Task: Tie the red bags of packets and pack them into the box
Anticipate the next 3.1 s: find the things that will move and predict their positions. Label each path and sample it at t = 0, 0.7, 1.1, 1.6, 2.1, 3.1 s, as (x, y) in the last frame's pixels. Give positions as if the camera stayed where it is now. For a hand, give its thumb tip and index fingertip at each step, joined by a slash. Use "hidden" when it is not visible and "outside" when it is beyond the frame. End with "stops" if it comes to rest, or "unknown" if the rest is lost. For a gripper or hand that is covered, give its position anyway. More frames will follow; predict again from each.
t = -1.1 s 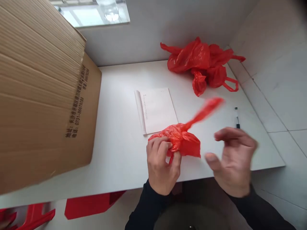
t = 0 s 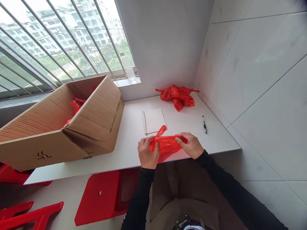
red plastic bag of packets: (166, 146) (165, 150) (167, 148) (169, 152) (168, 146) (169, 152)
left hand: (156, 143)/(152, 137) (151, 156)/(146, 163) (148, 161)/(150, 158) (144, 161)/(153, 163) (147, 159)/(142, 147) (169, 135)/(171, 135)
right hand: (179, 138)/(179, 137) (176, 140)/(173, 137) (179, 133)/(179, 134) (186, 143)/(185, 128) (194, 140)/(188, 137) (172, 137)/(173, 140)

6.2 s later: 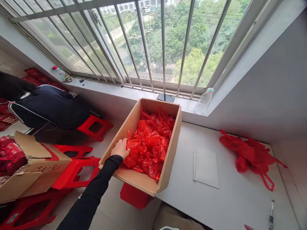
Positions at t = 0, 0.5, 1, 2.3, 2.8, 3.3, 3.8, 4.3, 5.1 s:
red plastic bag of packets: (234, 143) (234, 143) (233, 137) (200, 184) (200, 186) (203, 175) (217, 191) (212, 190) (217, 196)

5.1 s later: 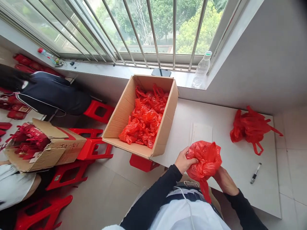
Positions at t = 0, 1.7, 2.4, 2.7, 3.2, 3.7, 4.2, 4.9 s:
red plastic bag of packets: (253, 123) (259, 114) (214, 155) (213, 161) (209, 160) (216, 161) (215, 161) (206, 149)
left hand: (201, 162)/(198, 151) (187, 125)/(188, 116) (216, 150)/(212, 145) (213, 153)/(212, 148) (209, 154)/(205, 148) (215, 158)/(212, 149) (215, 156)/(212, 151) (205, 151)/(201, 140)
right hand: (216, 163)/(206, 165) (264, 115)/(267, 115) (243, 160)/(233, 155) (226, 153)/(221, 152) (222, 154)/(215, 148) (225, 149)/(221, 146) (224, 148)/(221, 145) (213, 158)/(208, 152)

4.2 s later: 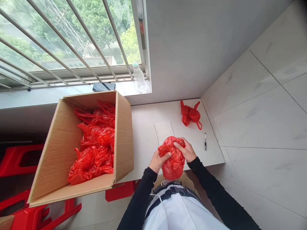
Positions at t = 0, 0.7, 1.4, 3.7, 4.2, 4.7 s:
red plastic bag of packets: (173, 157) (165, 150) (168, 155) hidden hidden hidden
red plastic bag of packets: (194, 115) (194, 115) (194, 115) (194, 115) (191, 120) (171, 154)
left hand: (171, 153)/(170, 149) (164, 153)/(160, 143) (153, 147)/(156, 144) (162, 135)/(162, 137) (164, 140)/(165, 142) (167, 147)/(160, 135)
right hand: (176, 143)/(175, 140) (172, 155)/(169, 151) (180, 150)/(177, 151) unknown

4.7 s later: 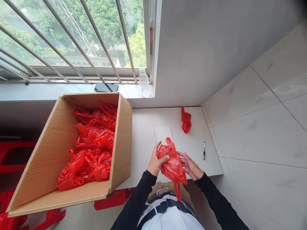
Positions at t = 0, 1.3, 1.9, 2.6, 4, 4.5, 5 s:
red plastic bag of packets: (172, 163) (164, 163) (166, 162) (160, 174) hidden hidden hidden
open cardboard box: (82, 151) (82, 151) (82, 151) (82, 151) (81, 178) outside outside
left hand: (169, 156)/(162, 142) (162, 156)/(163, 150) (162, 159)/(163, 150) (154, 180)/(152, 163) unknown
right hand: (185, 152)/(177, 152) (171, 150)/(169, 149) (176, 153)/(172, 151) (171, 175)/(168, 162) (108, 185)/(113, 165) outside outside

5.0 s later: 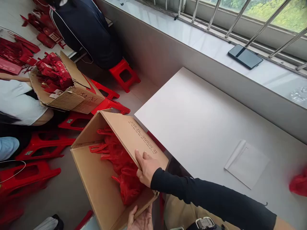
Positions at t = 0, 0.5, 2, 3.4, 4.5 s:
red plastic bag of packets: (300, 183) hidden (279, 192) (266, 196) outside
open cardboard box: (119, 169) (139, 155) (184, 181) stops
black and white pen: (305, 229) (305, 229) (305, 229) (305, 229) (265, 218)
left hand: (137, 206)/(138, 204) (165, 179)/(163, 177) (211, 186)/(207, 175) (251, 206)/(255, 201) (247, 213)/(249, 210)
right hand: (139, 173)/(137, 151) (175, 173)/(169, 163) (294, 205)/(288, 195) (302, 211)/(298, 202) (268, 220)/(262, 217)

